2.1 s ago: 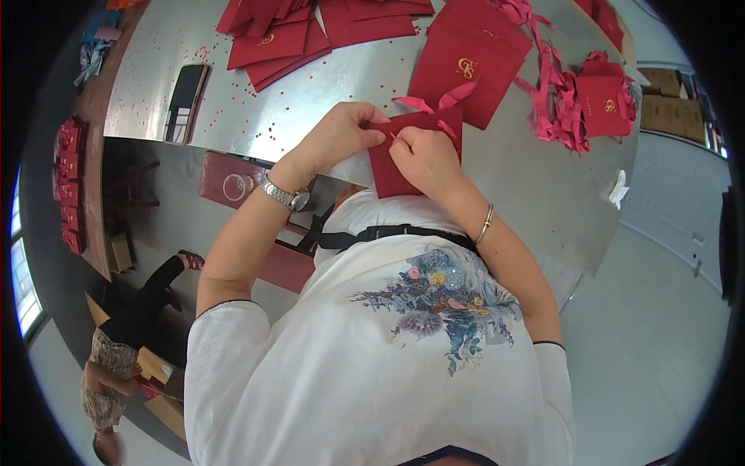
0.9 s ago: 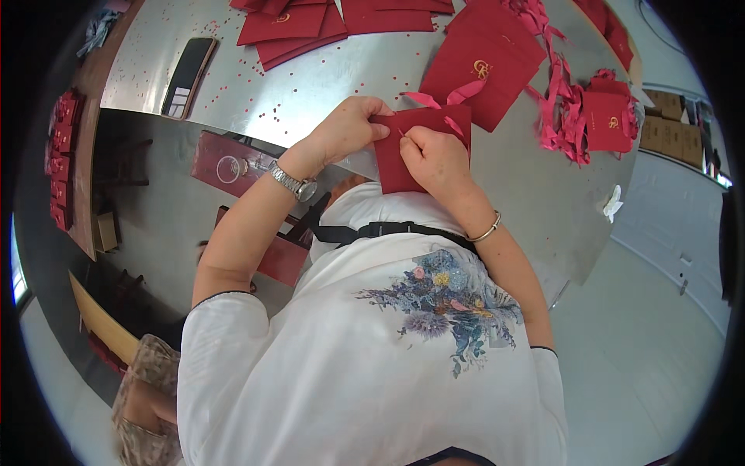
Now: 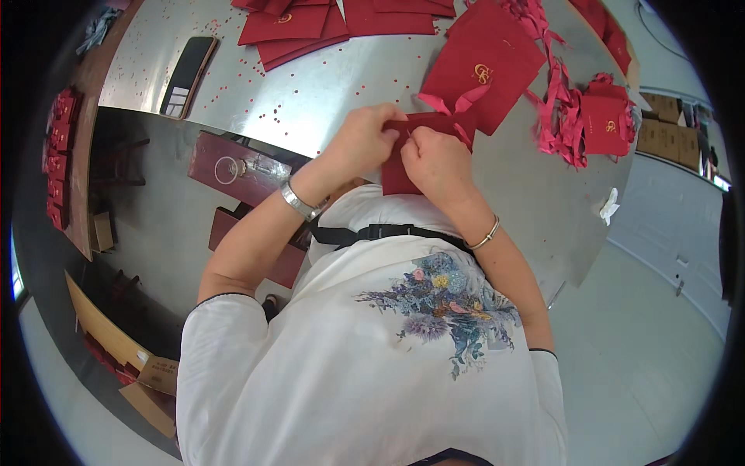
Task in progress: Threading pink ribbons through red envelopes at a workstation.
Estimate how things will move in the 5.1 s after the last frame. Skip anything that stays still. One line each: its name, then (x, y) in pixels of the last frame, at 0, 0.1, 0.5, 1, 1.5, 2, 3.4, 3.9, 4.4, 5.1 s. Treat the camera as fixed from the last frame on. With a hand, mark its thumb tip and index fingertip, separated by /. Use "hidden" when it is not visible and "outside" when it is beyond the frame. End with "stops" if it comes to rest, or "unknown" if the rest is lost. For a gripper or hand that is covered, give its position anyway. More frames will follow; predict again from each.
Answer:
red paper gift bag with gold logo: (426, 154) (427, 156) (429, 157) (429, 156) (431, 157) (428, 156) (422, 140) (416, 139) (415, 139) (410, 139)
pink satin ribbon: (461, 133) (462, 134) (461, 135) (459, 133) (464, 134) hidden (418, 149) (400, 112) (411, 113) (400, 110)
left hand: (393, 131)/(400, 122) (392, 132)/(400, 124) (397, 133)/(407, 128) (399, 132)/(411, 126) (397, 135)/(410, 128) (403, 132)/(418, 119) (387, 112)/(390, 110) (340, 40)/(341, 37) (404, 84)/(410, 82) (391, 60)/(396, 55)
right hand: (409, 141)/(418, 150) (410, 141)/(418, 151) (414, 144)/(417, 152) (414, 143)/(415, 149) (418, 140)/(415, 145) (420, 133)/(422, 144) (441, 173)/(446, 149) (441, 175)/(459, 137) stops

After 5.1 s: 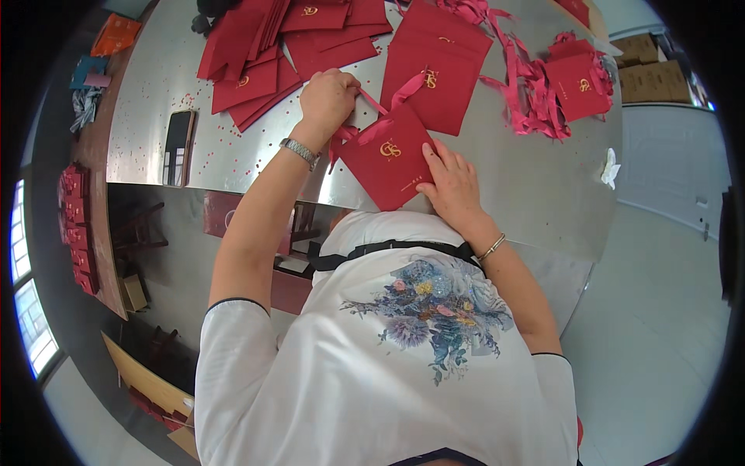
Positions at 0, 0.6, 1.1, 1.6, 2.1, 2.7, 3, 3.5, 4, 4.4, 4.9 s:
red paper gift bag with gold logo: (390, 158) (447, 139) (578, 88) stops
red paper gift bag with gold logo: (428, 90) (428, 90) (428, 90) (421, 125) (423, 137) (416, 160) (419, 163) (418, 167) stops
pink satin ribbon: (372, 134) (433, 110) hidden hidden hidden hidden hidden hidden hidden hidden hidden
pink satin ribbon: hidden hidden hidden (514, 137) (537, 167) (515, 168) (514, 166) (510, 166) (446, 141) (450, 150) (473, 174)
left hand: (350, 90)/(355, 83) (331, 160)/(332, 145) (360, 125)/(365, 108) (384, 159)/(376, 122) (411, 113)/(416, 94) (413, 141)/(419, 127) (414, 142)/(421, 128) (420, 128)/(427, 129) (397, 99)/(399, 103) (396, 145)/(406, 133) (389, 144)/(391, 135)
right hand: (422, 188)/(428, 146) (484, 151)/(486, 136) (557, 117)/(570, 113) (515, 165)/(520, 151) (485, 123)/(486, 121) (434, 142)/(436, 139) (435, 137)/(437, 135) (434, 139)/(441, 127) (436, 152)/(447, 131) (444, 161)/(455, 131) (508, 228)/(508, 199)

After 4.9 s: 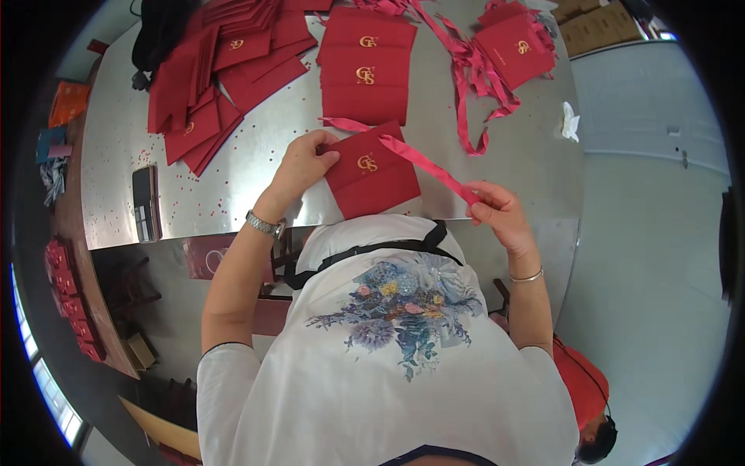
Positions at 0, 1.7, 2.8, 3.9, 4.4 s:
red paper gift bag with gold logo: (370, 171) (370, 175) (371, 175) (359, 174) (354, 170)
pink satin ribbon: (424, 164) (357, 129) (357, 128) (365, 142) (370, 153)
left hand: (335, 156)/(336, 147) (339, 161)/(343, 155) (336, 162)/(334, 156) (318, 168)/(320, 170) (305, 163)/(309, 163)
right hand: (470, 208)/(465, 180) (345, 166)/(356, 170) (347, 165)/(355, 168) (328, 181)/(342, 176) (361, 204)/(353, 188)

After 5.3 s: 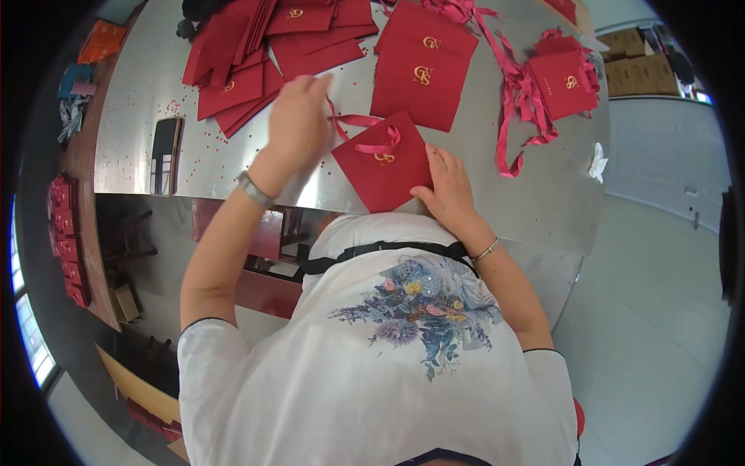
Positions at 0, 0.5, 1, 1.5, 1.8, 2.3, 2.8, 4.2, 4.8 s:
red paper gift bag with gold logo: (385, 162) (386, 161) (384, 163) (383, 162) (384, 162) (388, 159) (446, 116) (403, 160) (405, 163)
pink satin ribbon: (377, 147) (381, 129) (376, 145) (370, 139) (372, 138) (373, 129) (436, 52) (381, 93) (387, 94)
pink satin ribbon: hidden hidden hidden hidden hidden hidden hidden (463, 184) (504, 204)
left hand: (327, 113)/(334, 93) (372, 126)/(368, 128) (356, 109)/(355, 109) (334, 116)/(346, 109) (335, 126)/(339, 126) (311, 116)/(315, 93) (296, 142)/(296, 123) (398, 134)/(397, 119) (402, 135)/(406, 122)
right hand: (416, 191)/(429, 146) (416, 190)/(430, 146) (415, 191)/(429, 146) (416, 191)/(430, 146) (417, 191)/(430, 146) (421, 180)/(435, 144) (433, 170)/(442, 147) (454, 129)/(455, 126) (419, 131)/(421, 130)

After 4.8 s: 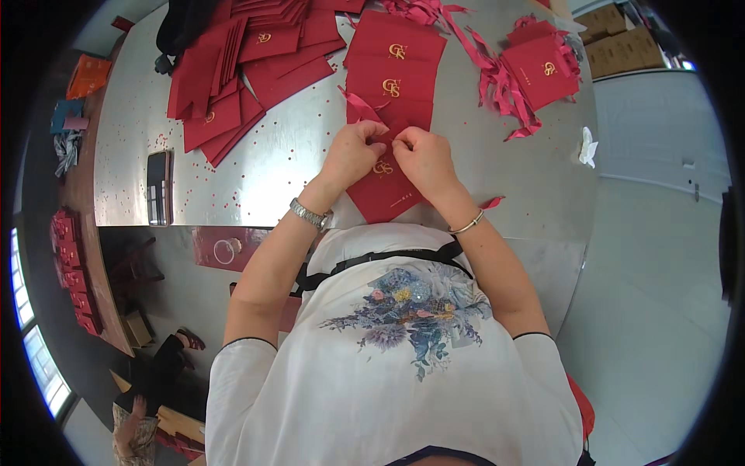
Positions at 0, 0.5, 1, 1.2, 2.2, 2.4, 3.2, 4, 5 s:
pink satin ribbon: (489, 204) (490, 203) (436, 204) (438, 200) (441, 177) (439, 169) (410, 149) (421, 155) (410, 153)
left hand: (381, 146)/(384, 132) (388, 150)/(389, 145) (385, 137)/(390, 136) (380, 138)/(381, 134) (352, 159)/(348, 152) (352, 160)/(350, 154) (355, 163)/(360, 157) (354, 165)/(355, 159) (343, 162)/(348, 162)
right hand: (397, 140)/(398, 139) (400, 142)/(402, 144) (394, 146)/(397, 130) (396, 153)/(398, 133) (484, 225)/(481, 199) (489, 232)/(487, 198) (376, 169)/(375, 168) (367, 163)/(371, 165) (354, 177)/(366, 176)

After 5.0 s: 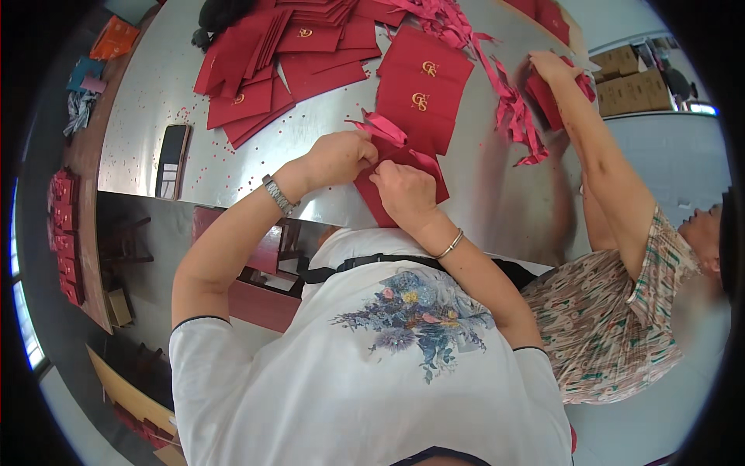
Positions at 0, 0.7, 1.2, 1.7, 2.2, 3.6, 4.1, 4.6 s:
red paper gift bag with gold logo: (398, 181) (396, 178) (395, 176) (391, 176) (391, 176) (383, 171) (397, 160) (523, 150)
pink satin ribbon: (385, 126) (375, 121) (373, 122) (369, 121) (369, 121) (363, 116) (378, 111) hidden
pink satin ribbon: (428, 164) (405, 191) (405, 181) (395, 184) (377, 161) (363, 146) (372, 140) hidden
left hand: (363, 164)/(368, 165) (352, 162)/(361, 161) (351, 161)/(358, 159) (339, 149)/(341, 147) (313, 105)/(314, 91) (340, 138)/(340, 123) (361, 161)/(356, 140) (387, 135)/(392, 119)
right hand: (373, 179)/(385, 179) (416, 201)/(426, 179) (400, 190)/(396, 189) (405, 190)/(399, 187) (401, 188)/(393, 184) (384, 184)/(377, 182) (424, 157)/(423, 149) (534, 167)/(533, 164)

